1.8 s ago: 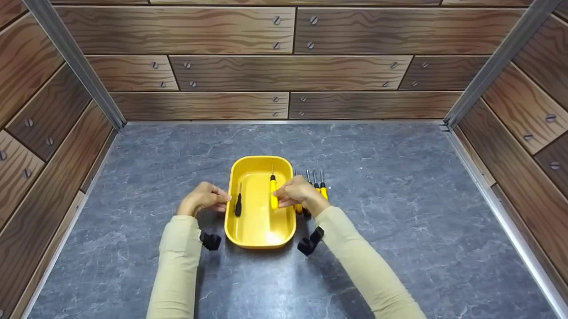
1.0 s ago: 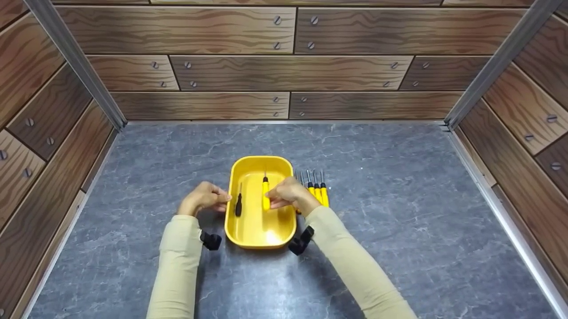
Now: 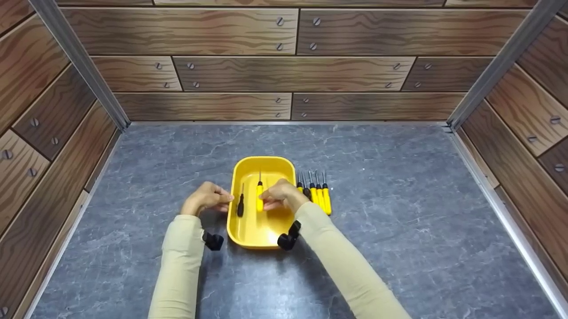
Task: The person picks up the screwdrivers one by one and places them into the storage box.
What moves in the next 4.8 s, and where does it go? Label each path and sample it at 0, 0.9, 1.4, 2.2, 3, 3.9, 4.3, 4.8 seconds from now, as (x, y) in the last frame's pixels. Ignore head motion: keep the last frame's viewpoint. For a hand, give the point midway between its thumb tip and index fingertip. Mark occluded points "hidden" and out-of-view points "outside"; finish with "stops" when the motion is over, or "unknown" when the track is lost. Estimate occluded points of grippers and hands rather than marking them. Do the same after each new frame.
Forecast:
yellow-handled screwdriver: (259, 192) (253, 197) (251, 197) (247, 199) stops
right hand: (270, 201) (264, 205) (260, 207) (259, 208) (262, 205) (260, 205) (260, 206) (263, 209)

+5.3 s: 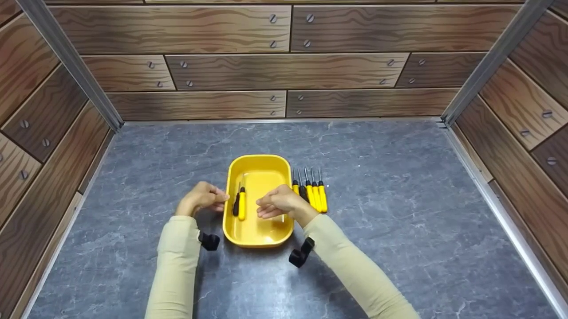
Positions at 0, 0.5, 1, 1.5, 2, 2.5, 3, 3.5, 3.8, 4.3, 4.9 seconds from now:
right hand: (266, 207) (271, 206) (280, 204) (289, 200) (297, 198) (305, 198) (311, 196) (319, 195) (322, 195) (331, 195) (334, 198)

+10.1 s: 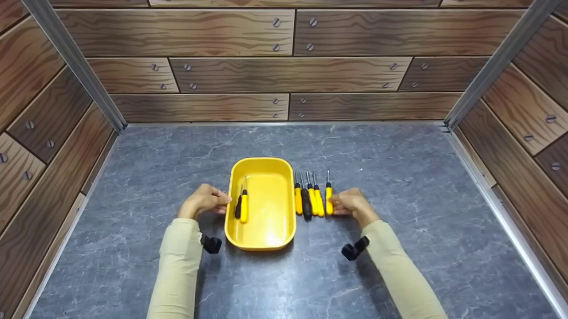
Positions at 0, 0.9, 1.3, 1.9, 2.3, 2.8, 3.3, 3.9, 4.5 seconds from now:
yellow-handled screwdriver: (329, 192) (323, 191) (321, 190) (318, 189) (316, 187) (312, 185) (308, 183) (304, 182) (300, 182)
right hand: (336, 204) (332, 203) (330, 203) (327, 202) (325, 201) (320, 198) (316, 196) (312, 194) (308, 194)

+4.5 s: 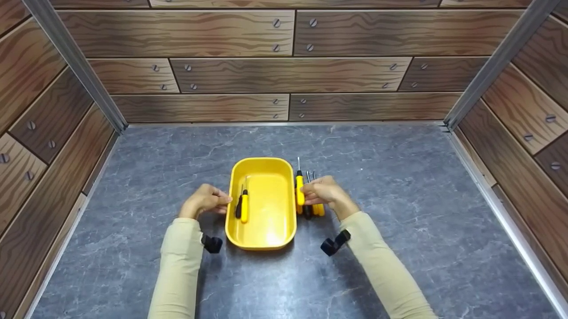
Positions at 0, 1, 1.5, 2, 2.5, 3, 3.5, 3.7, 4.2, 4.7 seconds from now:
yellow-handled screwdriver: (300, 182) (294, 181) (290, 181) (285, 182) (280, 183) (276, 184) (274, 186) (271, 188) (265, 189) (259, 191)
right hand: (309, 194) (302, 194) (298, 194) (293, 195) (290, 195) (286, 196) (283, 198) (282, 199) (276, 201) (270, 202)

